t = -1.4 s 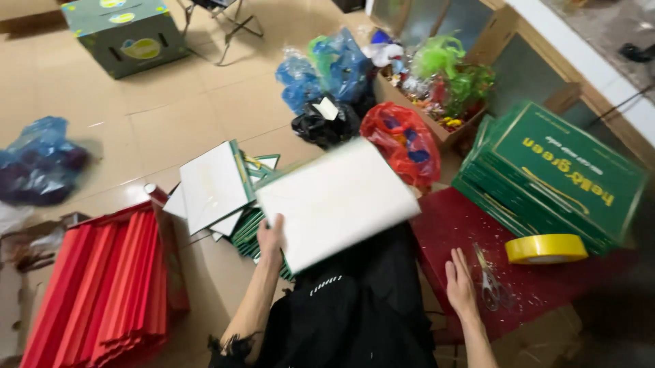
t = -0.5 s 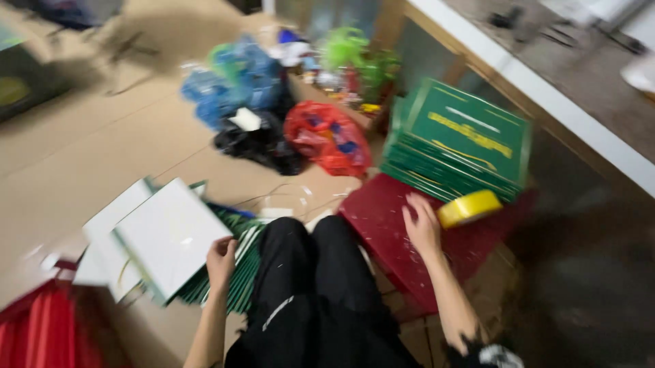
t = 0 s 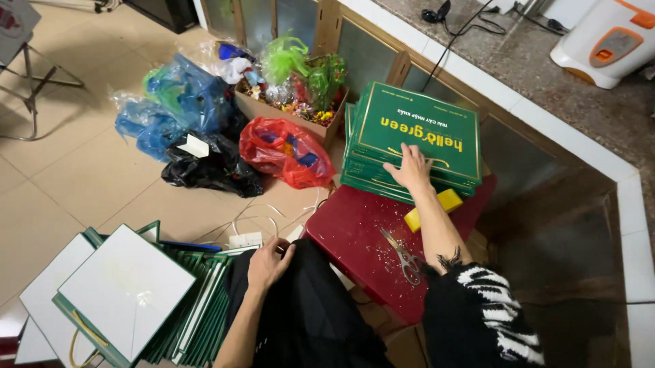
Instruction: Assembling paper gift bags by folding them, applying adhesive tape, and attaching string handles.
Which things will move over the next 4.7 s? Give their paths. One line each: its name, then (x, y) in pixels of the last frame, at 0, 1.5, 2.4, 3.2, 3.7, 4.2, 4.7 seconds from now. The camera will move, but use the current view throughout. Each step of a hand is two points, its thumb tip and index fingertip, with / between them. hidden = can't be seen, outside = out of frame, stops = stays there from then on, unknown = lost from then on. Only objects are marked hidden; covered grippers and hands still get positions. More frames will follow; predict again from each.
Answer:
green and white paper gift bag: (420, 128) (284, 272) (317, 284) stops
yellow tape roll: (434, 210) (434, 210) (447, 205) (447, 207) (461, 217) (474, 220) (435, 225)
left hand: (296, 247)/(288, 248) (217, 274)/(207, 271) (424, 232)/(435, 202) (434, 213)/(443, 213) (391, 252)/(397, 245) (347, 241)/(352, 235) (351, 232)/(355, 229)
right hand: (383, 163)/(402, 145) (429, 249)/(428, 239) (426, 235)/(442, 222) (427, 234)/(431, 213) (425, 235)/(451, 225) (455, 238)/(467, 232) (422, 286)/(420, 262)

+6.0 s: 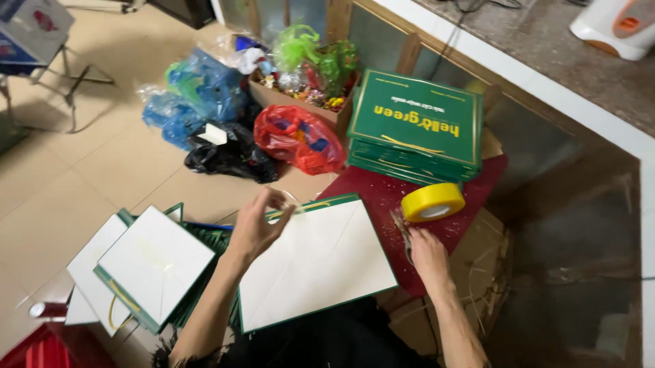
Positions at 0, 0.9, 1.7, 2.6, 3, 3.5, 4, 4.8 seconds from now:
green and white paper gift bag: (312, 264) (313, 261) (255, 237) (122, 283) stops
green and white paper gift bag: (418, 118) (418, 118) (418, 118) (418, 118) (414, 116) (315, 184) (295, 270) (309, 250)
left hand: (293, 209)/(284, 198) (278, 266)/(264, 261) (194, 265)/(188, 270) (223, 258)/(221, 255) (308, 239)/(309, 231) (268, 217)/(266, 199) (249, 258)/(224, 251) (383, 229)/(385, 212)
right hand: (412, 240)/(410, 229) (343, 248)/(346, 241) (375, 233)/(378, 229) (388, 186)/(389, 180) (392, 153)/(392, 136) (315, 218)/(325, 222) (345, 231)/(347, 216) (416, 255)/(420, 242)

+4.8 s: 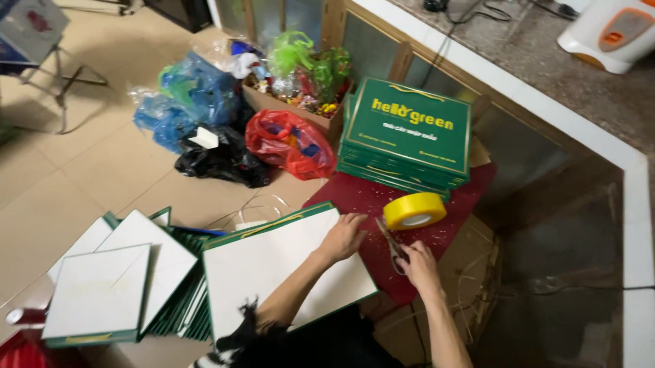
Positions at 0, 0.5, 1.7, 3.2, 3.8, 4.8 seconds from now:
yellow tape roll: (413, 212) (413, 212) (443, 206) (428, 212) (444, 211) (430, 211)
metal scissors: (393, 246) (389, 257) (412, 262) (429, 239) (440, 236) (431, 234)
left hand: (365, 235)/(367, 218) (401, 214)/(396, 218) (438, 214)/(443, 206) (420, 208)/(435, 207) (416, 222)/(423, 220) (432, 204)/(434, 206)
right hand: (398, 261)/(402, 248) (396, 267)/(396, 254) (417, 278)/(418, 258) (428, 242)/(435, 233) (440, 238)/(442, 231) (434, 239)/(436, 227)

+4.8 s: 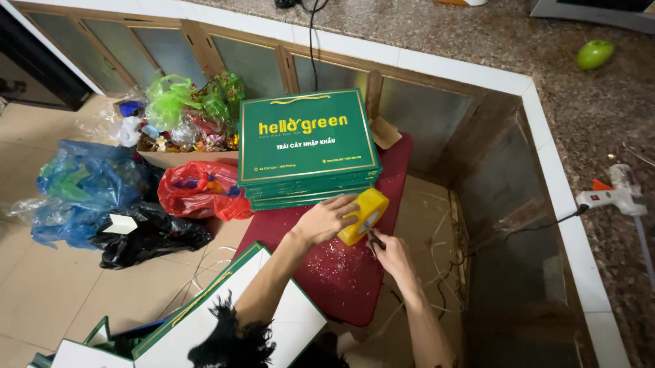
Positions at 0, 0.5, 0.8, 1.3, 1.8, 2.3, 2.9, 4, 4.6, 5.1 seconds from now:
yellow tape roll: (363, 216) (366, 215) (382, 204) (367, 213) (368, 212) (365, 213) (373, 206) (367, 209) stops
metal scissors: (372, 238) (370, 238) (383, 231) (372, 237) (374, 235) (371, 235) (375, 232) (364, 295) (344, 275) (320, 296)
left hand: (352, 217)/(355, 218) (355, 222)/(359, 218) (342, 219)/(362, 207) (353, 218)/(360, 218) (360, 213)/(366, 213) (338, 221)/(352, 215) (330, 232)/(335, 232) (239, 293)/(246, 274) (188, 315)/(191, 313) (186, 354)/(169, 353)
right hand: (375, 245)/(374, 230) (371, 245)/(371, 234) (382, 236)/(382, 226) (373, 243)/(372, 230) (373, 242)/(371, 228) (370, 240)/(371, 229) (375, 237)/(375, 230) (380, 298)/(354, 302) (337, 285)/(348, 276) outside/(234, 294)

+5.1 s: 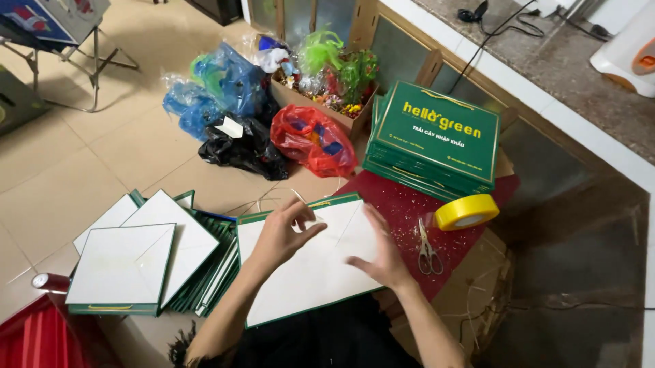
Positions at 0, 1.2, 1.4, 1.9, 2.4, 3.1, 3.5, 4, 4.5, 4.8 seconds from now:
green and white paper gift bag: (312, 261) (310, 259) (309, 260) (306, 259) (306, 257) (222, 222) (170, 247) stops
left hand: (324, 228)/(312, 220) (279, 263)/(268, 259) (279, 265)/(268, 261) (277, 265)/(266, 260) (272, 261)/(226, 246) (174, 268)/(178, 266) (192, 292)/(198, 292) (208, 271)/(211, 273) (214, 258)/(218, 258) (207, 264)/(210, 266)
right hand: (341, 262)/(362, 209) (343, 249)/(344, 230) (343, 250)/(343, 232) (340, 247)/(346, 227) (312, 256)/(304, 249) (377, 234)/(375, 215) (369, 232)/(370, 215) (387, 159)/(405, 136) (398, 156)/(403, 141) (406, 154)/(405, 142)

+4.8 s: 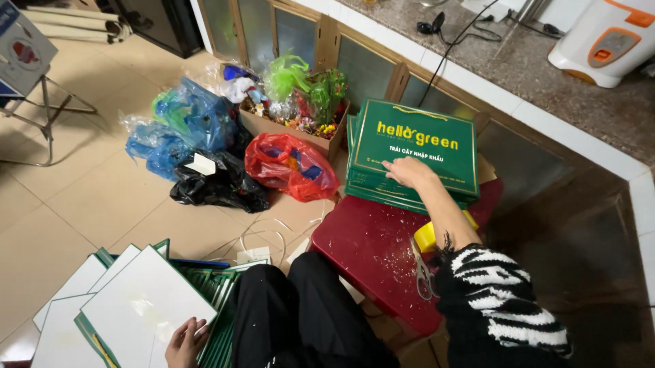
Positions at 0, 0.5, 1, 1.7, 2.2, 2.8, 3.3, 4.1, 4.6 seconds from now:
green and white paper gift bag: (416, 143) (416, 143) (419, 149) (422, 146) (419, 147) (419, 144) (298, 185) (301, 286) (302, 276)
metal scissors: (423, 274) (423, 274) (423, 274) (423, 274) hidden hidden hidden (410, 261) (410, 271)
left hand: (190, 322)/(194, 323) (193, 323)/(195, 319) (196, 302)/(199, 297) (189, 307)/(194, 301) (189, 303)/(191, 296) (195, 302)/(199, 295) (229, 239)/(185, 219) (266, 289)/(247, 260) (405, 249)/(395, 229)
right hand: (387, 176)/(384, 163) (376, 176)/(371, 159) (360, 172)/(351, 165) (370, 181)/(361, 176) (361, 174)/(357, 174) (377, 165)/(357, 152) (353, 202)/(359, 193) (417, 281)/(416, 273) (416, 289)/(416, 276)

